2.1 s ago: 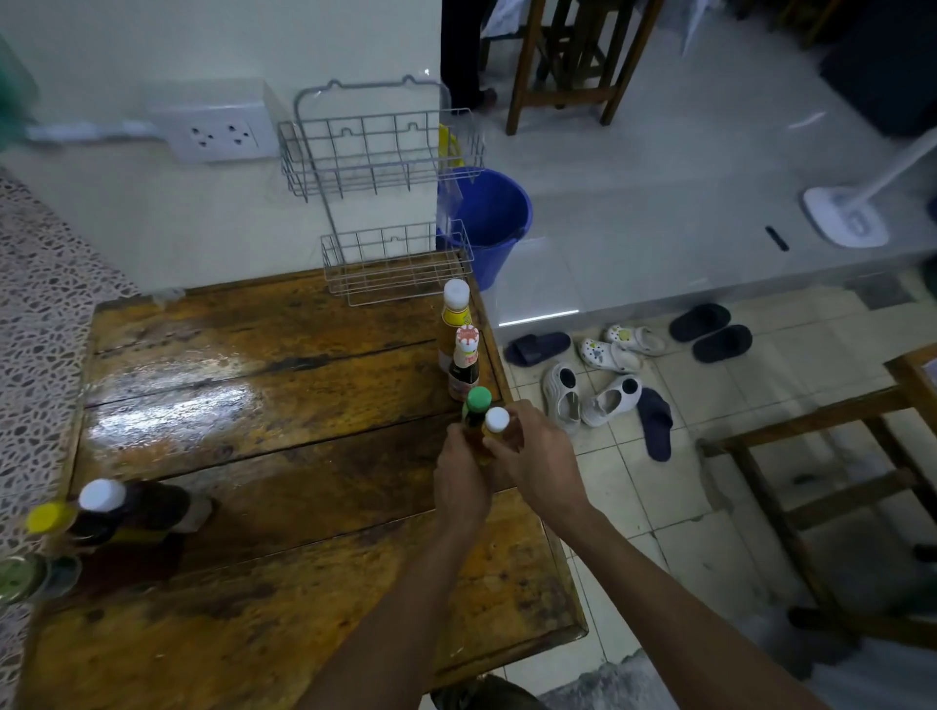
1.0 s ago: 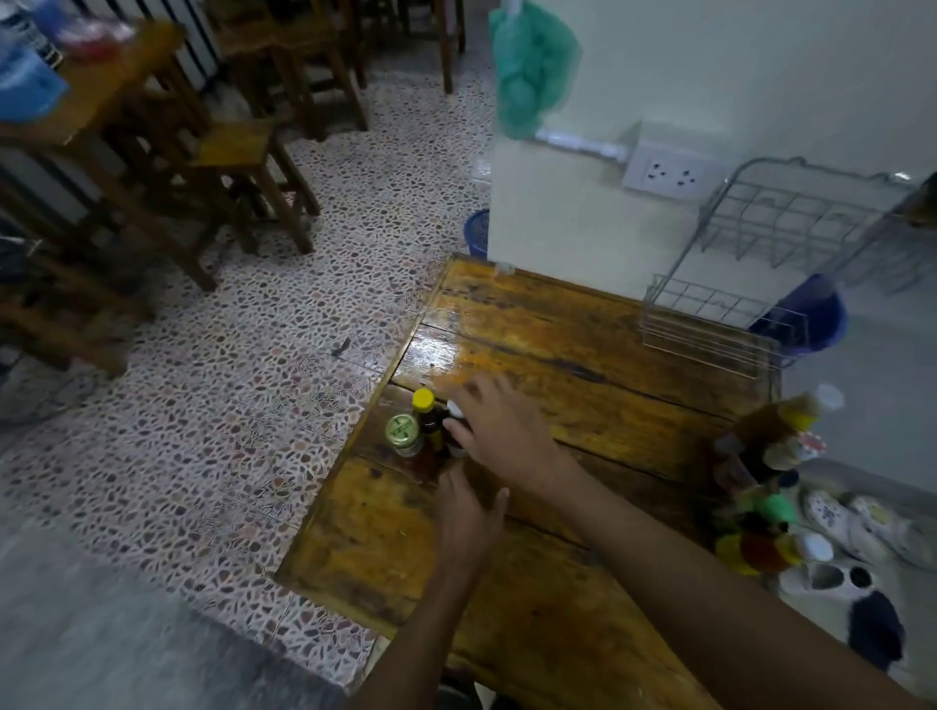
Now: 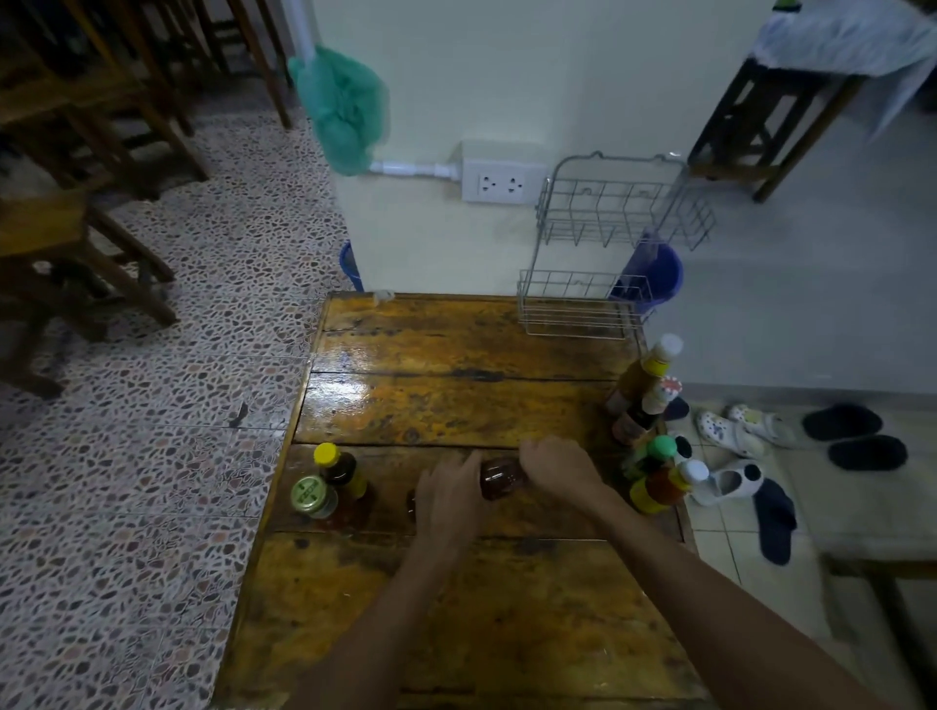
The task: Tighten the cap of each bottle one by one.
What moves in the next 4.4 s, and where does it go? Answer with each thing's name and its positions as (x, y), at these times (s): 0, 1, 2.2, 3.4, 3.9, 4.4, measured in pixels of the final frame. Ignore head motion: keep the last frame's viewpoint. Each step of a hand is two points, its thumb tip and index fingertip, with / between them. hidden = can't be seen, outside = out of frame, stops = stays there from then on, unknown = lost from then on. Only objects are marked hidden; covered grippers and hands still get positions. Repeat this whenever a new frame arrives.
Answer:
dark sauce bottle with white cap: (476, 485) (503, 491) (598, 386) stops
red sauce bottle with gold lid: (331, 507) (331, 507) (331, 507) (320, 505) (366, 518) (508, 495)
left hand: (494, 490)/(485, 463) (531, 498)/(515, 469) (607, 392)/(601, 378) (346, 503)/(344, 515) (394, 508)/(371, 493) (531, 513)/(525, 505)
right hand: (525, 451)/(531, 448) (546, 450)/(555, 473) (623, 377)/(622, 332) (300, 516)/(303, 477) (334, 493)/(358, 470) (522, 428)/(553, 454)

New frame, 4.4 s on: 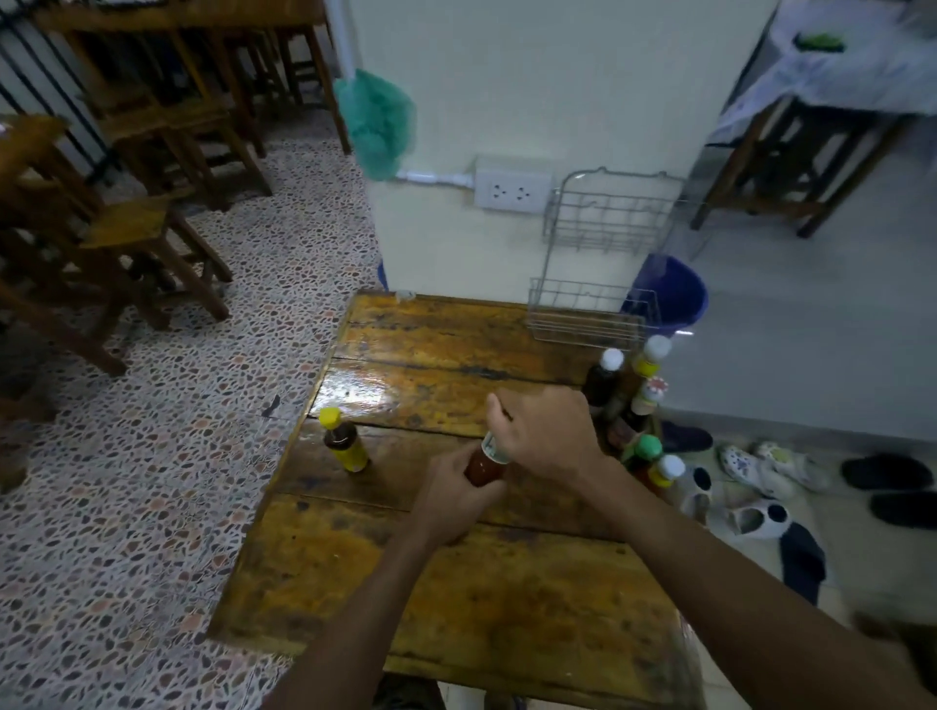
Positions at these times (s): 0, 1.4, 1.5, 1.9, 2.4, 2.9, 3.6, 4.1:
red sauce bottle with gold lid: (485, 466) (512, 465) (511, 470) (509, 467) (518, 477) (574, 441) (602, 410) (603, 412)
left hand: (504, 485)/(499, 477) (516, 486)/(516, 473) (514, 489)/(514, 471) (511, 486)/(514, 468) (522, 498)/(527, 478) (577, 454)/(572, 437) (600, 414)/(591, 403) (574, 436)/(568, 408)
right hand: (496, 397)/(524, 425) (537, 414)/(546, 429) (537, 423)/(546, 437) (531, 429)/(545, 438) (547, 432)/(550, 453) (564, 407)/(599, 413) (599, 385)/(623, 377) (571, 401)/(593, 377)

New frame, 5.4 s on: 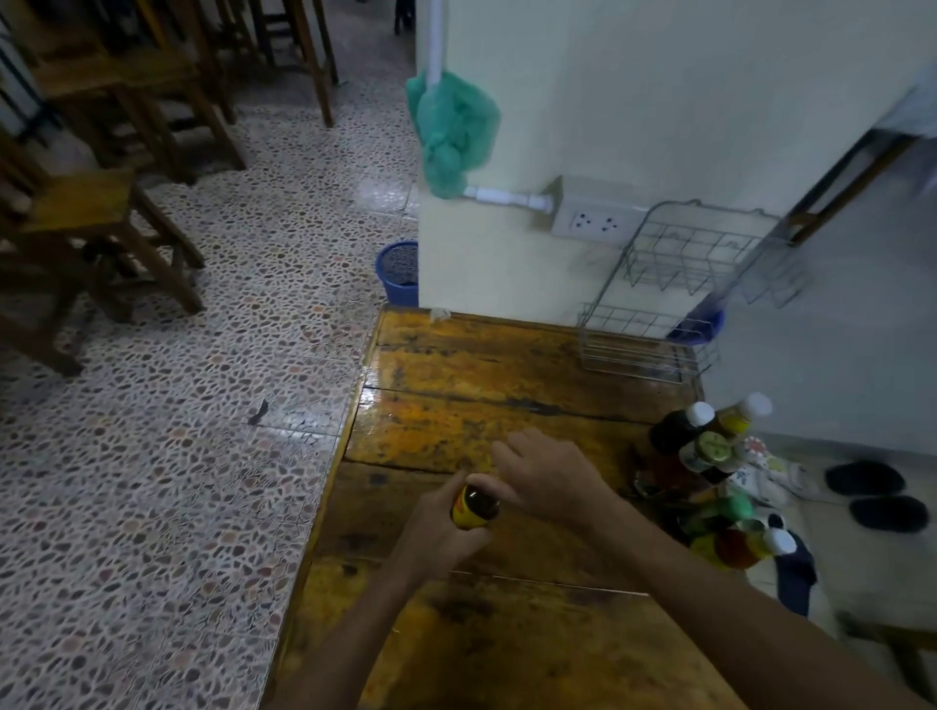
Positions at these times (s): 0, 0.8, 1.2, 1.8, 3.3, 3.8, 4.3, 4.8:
small dark bottle with yellow cap: (474, 507) (539, 537) (558, 540) (574, 548) (700, 530) (683, 511) stops
left hand: (494, 532)/(494, 490) (543, 574)/(533, 522) (559, 570)/(552, 520) (584, 582)/(572, 531) (695, 551)/(689, 510) (682, 531)/(669, 505) (673, 531)/(660, 503) (673, 527)/(663, 500)
right hand: (483, 471)/(514, 460) (597, 514)/(592, 493) (607, 518)/(610, 515) (629, 522)/(645, 538) (715, 521)/(748, 539) (705, 503)/(721, 497) (701, 504)/(715, 503) (697, 500)/(711, 503)

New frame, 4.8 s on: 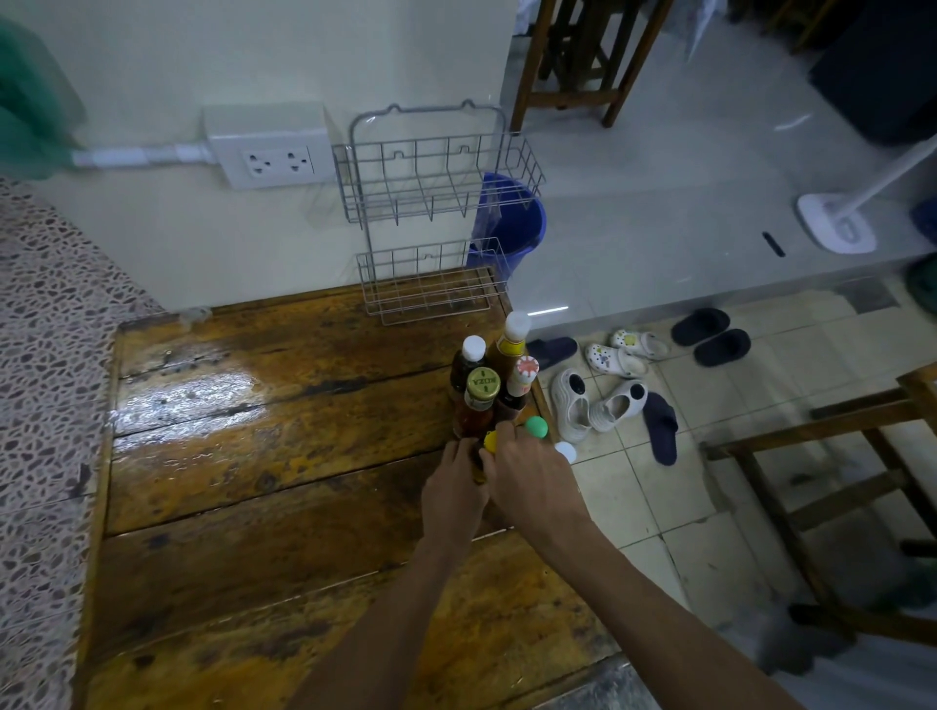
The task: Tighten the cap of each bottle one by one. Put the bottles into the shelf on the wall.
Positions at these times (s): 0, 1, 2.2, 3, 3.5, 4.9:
red sauce bottle with gold lid: (476, 405) (475, 400) (402, 192) (363, 99) (351, 110) (367, 112)
tall orange sauce bottle with white cap: (508, 347) (508, 347) (508, 347) (508, 347) (508, 347) (534, 302)
left hand: (486, 466)/(475, 442) (474, 448)/(445, 414) (429, 225)/(388, 160) (361, 137)/(354, 79) (358, 137)/(335, 97) (543, 271)/(544, 251)
right hand: (478, 444)/(497, 438) (462, 398)/(483, 351) (385, 122)/(419, 67) (365, 108)/(372, 68) (344, 120)/(360, 83) (539, 338)/(525, 311)

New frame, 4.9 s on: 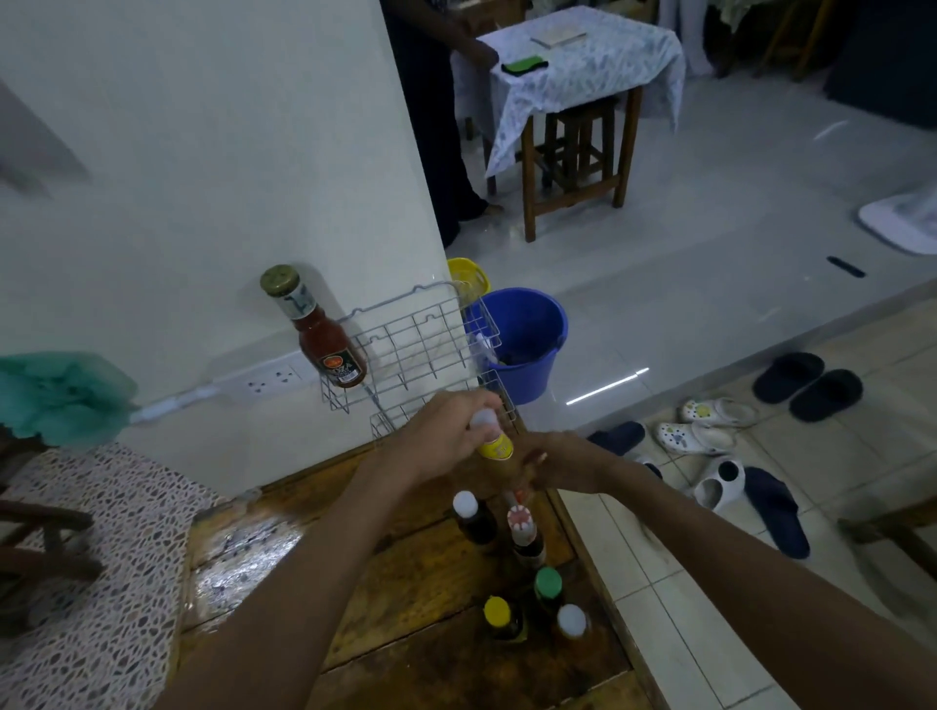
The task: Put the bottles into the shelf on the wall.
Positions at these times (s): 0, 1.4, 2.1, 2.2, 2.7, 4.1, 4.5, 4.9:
dark sauce bottle with white cap: (476, 521) (476, 521) (476, 521) (476, 521) (476, 521) (476, 521) (348, 554) (346, 557)
tall orange sauce bottle with white cap: (501, 457) (334, 311) (337, 338) (337, 338) (337, 338) (377, 386) (372, 384) (368, 408)
left hand: (499, 427)/(502, 404) (322, 254)/(322, 223) (420, 408)/(387, 348) (445, 454)/(414, 400) (467, 493)/(425, 464) (265, 469)/(279, 485) (344, 529)/(310, 551) (345, 538)/(326, 544)
right hand: (530, 480)/(513, 453) (358, 341)/(371, 310) (494, 430)/(482, 389) (525, 468)/(512, 426) (492, 561)/(481, 464) (462, 364)/(483, 343) (468, 356)/(482, 338) (479, 375)/(481, 372)

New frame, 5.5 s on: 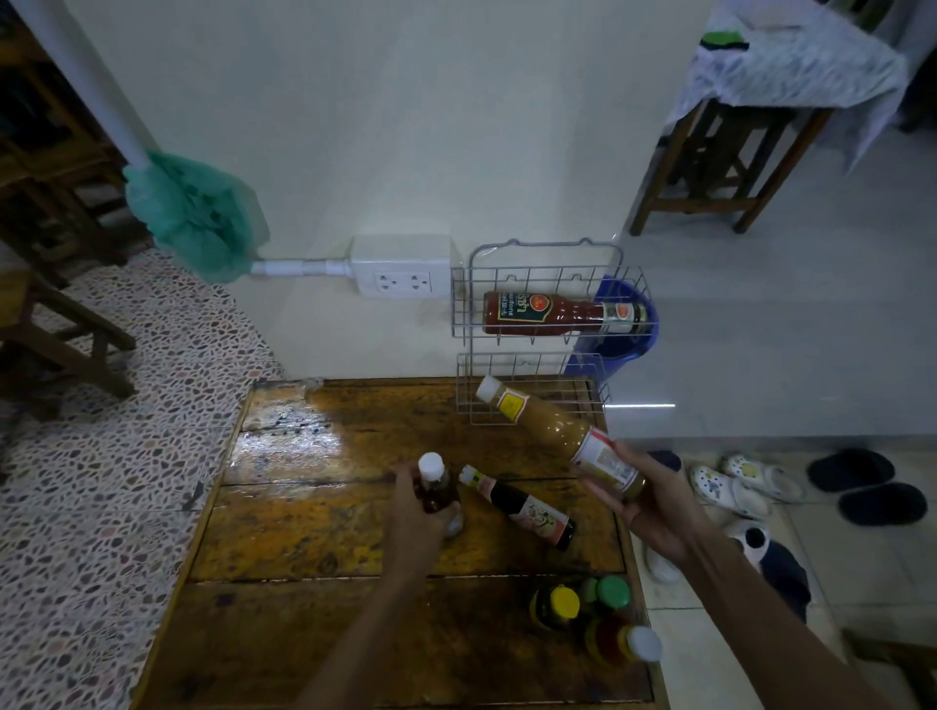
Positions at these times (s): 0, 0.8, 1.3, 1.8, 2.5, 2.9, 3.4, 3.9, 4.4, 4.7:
red sauce bottle with gold lid: (559, 313) (559, 313) (603, 314) (575, 307) (507, 249) (489, 241) (482, 239) stops
tall orange sauce bottle with white cap: (565, 436) (638, 460) (731, 460) (735, 434) (643, 218) (547, 226) (531, 224) stops
left hand: (459, 508)/(434, 471) (519, 308)/(508, 286) (618, 322)/(602, 310) (566, 313)/(574, 301) (517, 232)/(513, 186) (487, 242)/(473, 190) (489, 230)/(466, 183) (488, 260)/(458, 222) (482, 276)/(456, 226) (482, 279)/(455, 229)
right hand: (612, 452)/(591, 445) (636, 458)/(605, 450) (654, 497)/(618, 468) (638, 495)/(603, 442) (568, 276)/(594, 238) (510, 281)/(534, 242) (505, 276)/(531, 234) (519, 278)/(534, 240) (518, 293)/(535, 244) (512, 289)/(534, 243)

